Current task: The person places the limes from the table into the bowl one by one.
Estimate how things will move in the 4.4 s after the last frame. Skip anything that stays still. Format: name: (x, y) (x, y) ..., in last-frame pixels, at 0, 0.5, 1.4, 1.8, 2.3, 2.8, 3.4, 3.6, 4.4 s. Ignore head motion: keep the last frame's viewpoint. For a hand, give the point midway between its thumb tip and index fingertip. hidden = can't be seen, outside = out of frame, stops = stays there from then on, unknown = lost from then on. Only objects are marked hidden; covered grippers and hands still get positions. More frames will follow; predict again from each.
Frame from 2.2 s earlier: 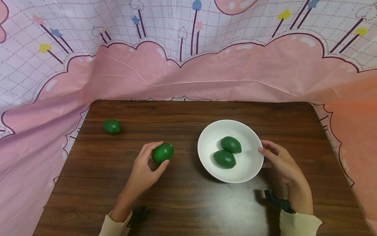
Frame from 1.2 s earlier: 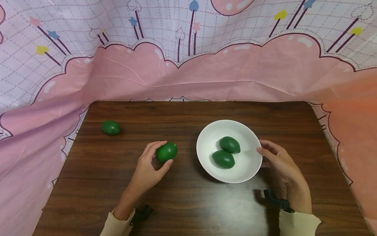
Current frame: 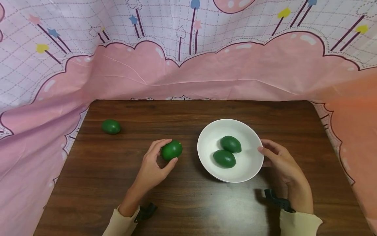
green lime: (171, 151) (172, 151) (177, 150) (179, 149) (181, 149) (184, 149) (187, 148) (189, 148) (191, 146)
left hand: (178, 149) (178, 150) (183, 149) (185, 149) (187, 149) (190, 149) (193, 148) (194, 148) (197, 145)

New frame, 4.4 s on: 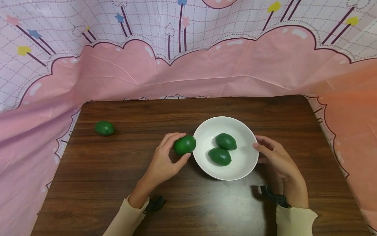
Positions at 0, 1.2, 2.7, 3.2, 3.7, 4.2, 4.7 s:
green lime: (185, 146) (192, 144) (204, 148) (207, 149) stops
left hand: (191, 145) (198, 144) (211, 149) (213, 150) stops

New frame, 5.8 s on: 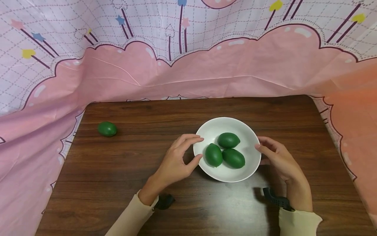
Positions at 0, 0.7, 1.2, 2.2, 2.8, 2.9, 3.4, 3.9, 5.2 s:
left hand: (205, 148) (191, 143) (173, 140) (158, 140) (151, 139) (150, 139) (146, 138) (142, 136) (133, 134)

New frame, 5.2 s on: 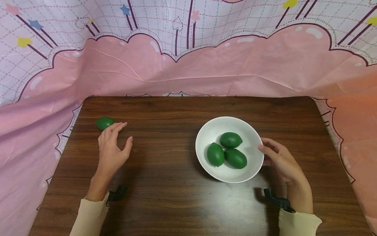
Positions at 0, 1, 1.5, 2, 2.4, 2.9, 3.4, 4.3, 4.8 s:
green lime: (106, 123) (106, 123) (106, 123) (106, 123) (108, 125) (108, 125) (107, 128) (108, 132) (108, 134)
left hand: (133, 131) (123, 129) (120, 128) (119, 127) (116, 126) (114, 126) (114, 128) (118, 128) (118, 130)

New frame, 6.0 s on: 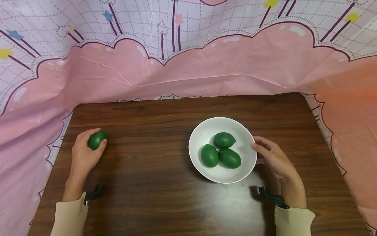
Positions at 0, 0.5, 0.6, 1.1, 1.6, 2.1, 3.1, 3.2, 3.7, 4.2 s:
green lime: (97, 140) (98, 140) (98, 140) (102, 143) (104, 144) (108, 149) (114, 150) (114, 150) (117, 150) (120, 150)
left hand: (108, 135) (109, 135) (109, 135) (113, 138) (114, 140) (118, 143) (123, 146) (123, 146) (126, 145) (129, 145)

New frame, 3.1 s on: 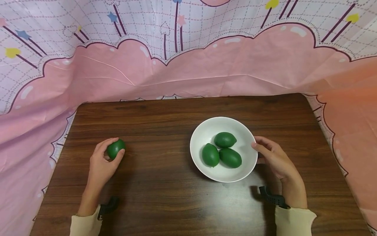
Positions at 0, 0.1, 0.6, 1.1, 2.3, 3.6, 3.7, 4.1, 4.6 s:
green lime: (116, 149) (117, 149) (120, 149) (122, 148) (130, 148) (139, 147) (139, 147) (142, 147) (146, 145)
left hand: (125, 144) (126, 144) (129, 144) (131, 144) (138, 144) (147, 144) (148, 144) (150, 144) (155, 143)

